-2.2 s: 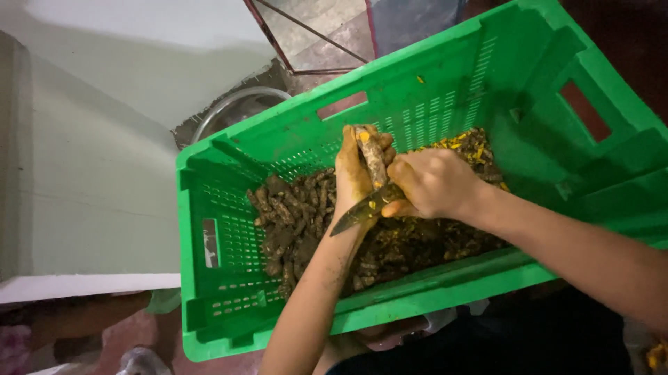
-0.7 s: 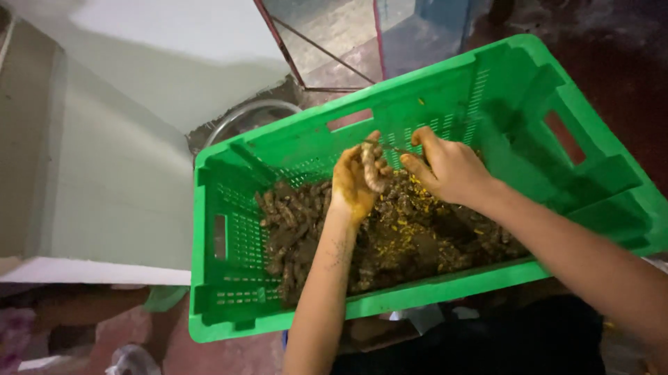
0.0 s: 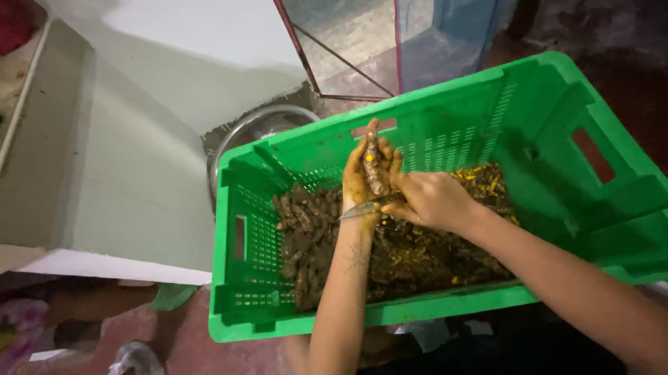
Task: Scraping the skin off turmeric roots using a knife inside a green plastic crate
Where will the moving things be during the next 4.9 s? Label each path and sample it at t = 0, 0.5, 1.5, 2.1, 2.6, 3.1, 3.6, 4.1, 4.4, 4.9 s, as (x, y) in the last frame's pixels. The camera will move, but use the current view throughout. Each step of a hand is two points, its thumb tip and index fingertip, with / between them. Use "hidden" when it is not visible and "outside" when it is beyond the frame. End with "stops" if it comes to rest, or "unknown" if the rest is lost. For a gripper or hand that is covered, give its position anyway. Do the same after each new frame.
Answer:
small dark-bladed knife: (380, 204) (379, 213) (379, 213) (381, 185) (382, 201) (385, 204) (385, 168) (384, 196) (387, 189) (389, 182)
finger-shaped turmeric root: (373, 165) (374, 169) (378, 174) (366, 170) (376, 170) (377, 171) (376, 185) (374, 175) (377, 176) (376, 183)
left hand: (365, 139)/(376, 122) (367, 141)/(382, 121) (376, 150)/(390, 134) (358, 152)/(361, 132) (373, 149)/(380, 129) (374, 155)/(380, 133) (370, 159)/(380, 142) stops
right hand: (386, 208)/(395, 185) (386, 219)/(408, 199) (382, 222)/(401, 206) (381, 190)/(398, 191) (383, 204)/(402, 196) (383, 208)/(406, 202) (390, 177)/(404, 165) (382, 201)/(409, 198) (388, 194)/(414, 194) (386, 188)/(413, 189)

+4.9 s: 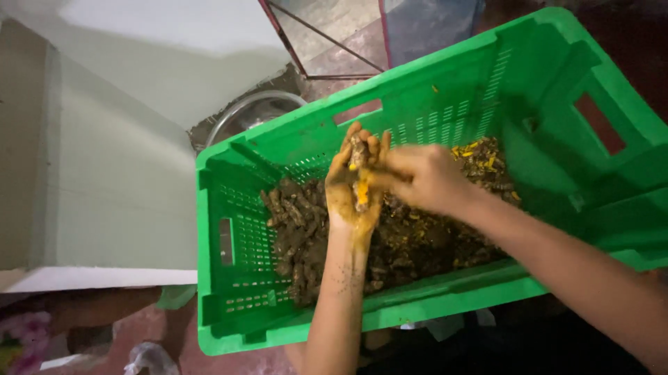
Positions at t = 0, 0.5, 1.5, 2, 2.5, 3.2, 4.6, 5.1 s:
small dark-bladed knife: (372, 174) (370, 173) (373, 142) (369, 159) (376, 161) (390, 135) (390, 157) (393, 154)
finger-shaped turmeric root: (360, 174) (363, 168) (360, 169) (362, 169) (363, 168) (378, 165) (377, 172) (378, 171)
left hand: (350, 148)/(356, 126) (354, 146)/(360, 124) (349, 135)/(360, 125) (353, 140)/(359, 123) (362, 146)/(366, 121) (382, 144)/(382, 136) (375, 156)/(383, 152) (375, 161)/(377, 160)
right hand: (369, 181)/(398, 179) (371, 178)/(401, 176) (371, 154)/(398, 152) (369, 166)/(399, 164) (372, 173)/(397, 168) (394, 140)/(409, 148) (390, 160)/(423, 161) (395, 160)/(427, 161)

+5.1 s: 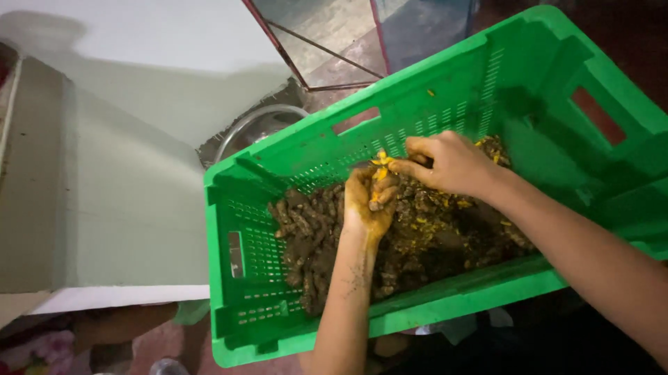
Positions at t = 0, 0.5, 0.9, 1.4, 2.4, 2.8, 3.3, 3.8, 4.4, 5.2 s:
small dark-bladed knife: (391, 161) (425, 161) (408, 126) (366, 197) (365, 191) (363, 201) (379, 175) (364, 188) (392, 135) (375, 175)
finger-shaped turmeric root: (379, 178) (375, 171) (365, 164) (349, 167) (347, 166) (349, 167) (347, 172) (353, 174) (368, 172) (369, 163)
left hand: (375, 169)/(377, 168) (374, 156)/(378, 152) (361, 148)/(358, 138) (325, 147)/(336, 118) (320, 145)/(336, 126) (325, 147)/(341, 124) (320, 151)/(338, 128) (327, 151)/(349, 133) (365, 153)/(370, 151) (354, 149)/(368, 154)
right hand: (393, 167)/(425, 166) (425, 165)/(446, 169) (414, 137)/(433, 130) (367, 199)/(373, 195) (379, 197)/(375, 195) (378, 206)/(374, 192) (389, 180)/(388, 183) (379, 194)/(383, 185) (405, 142)/(409, 140) (398, 175)/(390, 168)

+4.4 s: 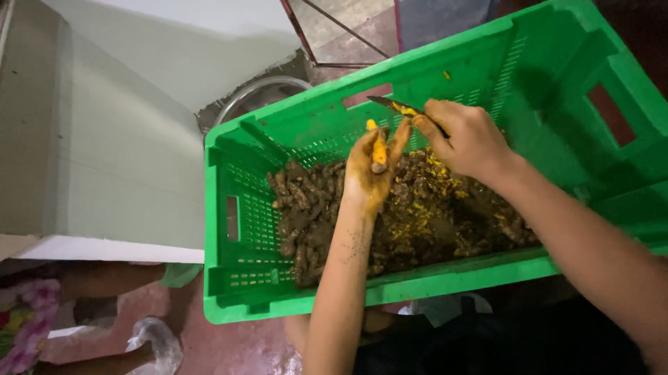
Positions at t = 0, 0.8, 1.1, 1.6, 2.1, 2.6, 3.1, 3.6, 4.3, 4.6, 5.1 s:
small dark-bladed knife: (408, 110) (385, 150) (404, 110) (384, 153) (411, 104) (389, 142) (395, 137) (403, 133) (405, 143) (429, 100) (413, 128)
finger-shaped turmeric root: (378, 147) (380, 138) (382, 145) (377, 138) (387, 145) (381, 147) (385, 143) (391, 136) (399, 135) (405, 141) (403, 142)
left hand: (378, 127)/(382, 126) (366, 121)/(381, 128) (374, 131)/(384, 137) (367, 124)/(375, 130) (378, 134)/(387, 142) (380, 135)/(388, 142) (376, 132)/(388, 134) (387, 139)/(398, 129) (399, 148)/(406, 146) (412, 149)/(396, 141) (408, 150)/(403, 143)
right hand: (420, 119)/(424, 118) (408, 152)/(401, 145) (415, 120)/(418, 121) (398, 158)/(395, 147) (423, 116)/(427, 111) (401, 148)/(406, 140) (412, 146)/(410, 134) (417, 139)/(414, 129) (415, 147)/(419, 141) (437, 110)/(443, 112) (420, 131)/(423, 131)

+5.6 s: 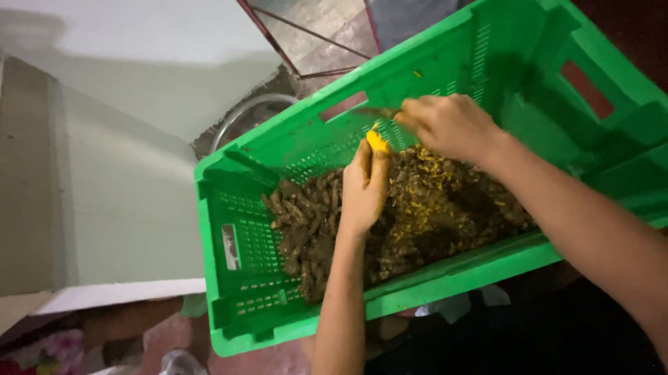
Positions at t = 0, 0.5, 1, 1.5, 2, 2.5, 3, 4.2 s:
small dark-bladed knife: (390, 114) (379, 132) (375, 151) (383, 135) (378, 146) (396, 106) (362, 188) (340, 205)
finger-shaped turmeric root: (378, 146) (376, 153) (370, 155) (372, 159) (366, 154) (352, 154) (348, 157) (315, 174)
left hand: (379, 152)/(381, 147) (377, 155)/(394, 177) (373, 153)/(386, 185) (375, 153)/(396, 181) (360, 162)/(375, 178) (342, 138)/(361, 155) (329, 139)/(338, 134) (277, 164)/(299, 156)
right hand: (404, 121)/(403, 111) (397, 133)/(388, 130) (391, 146)/(379, 142) (395, 138)/(390, 134) (389, 148)/(396, 132) (399, 113)/(417, 115) (371, 187)/(375, 174) (347, 211)/(370, 195)

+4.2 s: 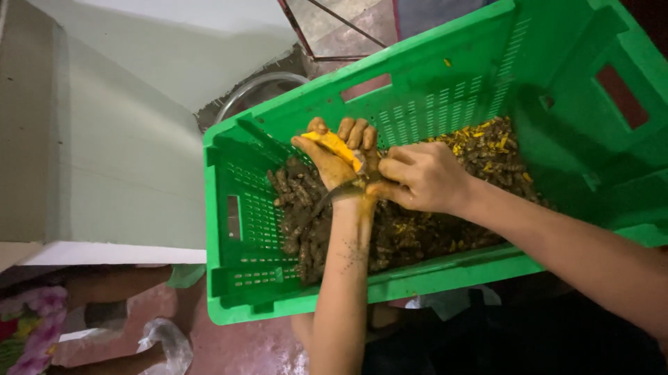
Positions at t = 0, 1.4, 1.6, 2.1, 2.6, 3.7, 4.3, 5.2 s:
small dark-bladed knife: (360, 183) (369, 175) (370, 178) (373, 173) (378, 177) (373, 175) (396, 131) (373, 165)
finger-shaped turmeric root: (336, 149) (348, 146) (351, 146) (357, 150) (357, 145) (354, 146) (355, 154) (364, 142)
left hand: (298, 133)/(322, 127) (307, 127)/(341, 131) (307, 125)/(343, 130) (308, 127)/(345, 134) (315, 119)/(355, 125) (311, 123)/(350, 123) (320, 120)/(351, 123) (349, 114)/(365, 99)
right hand: (368, 189)/(391, 177) (378, 181)/(400, 174) (377, 183)/(401, 173) (381, 178)/(409, 170) (388, 177)/(406, 173) (383, 181)/(404, 171) (403, 138)/(429, 145) (384, 171)/(399, 167)

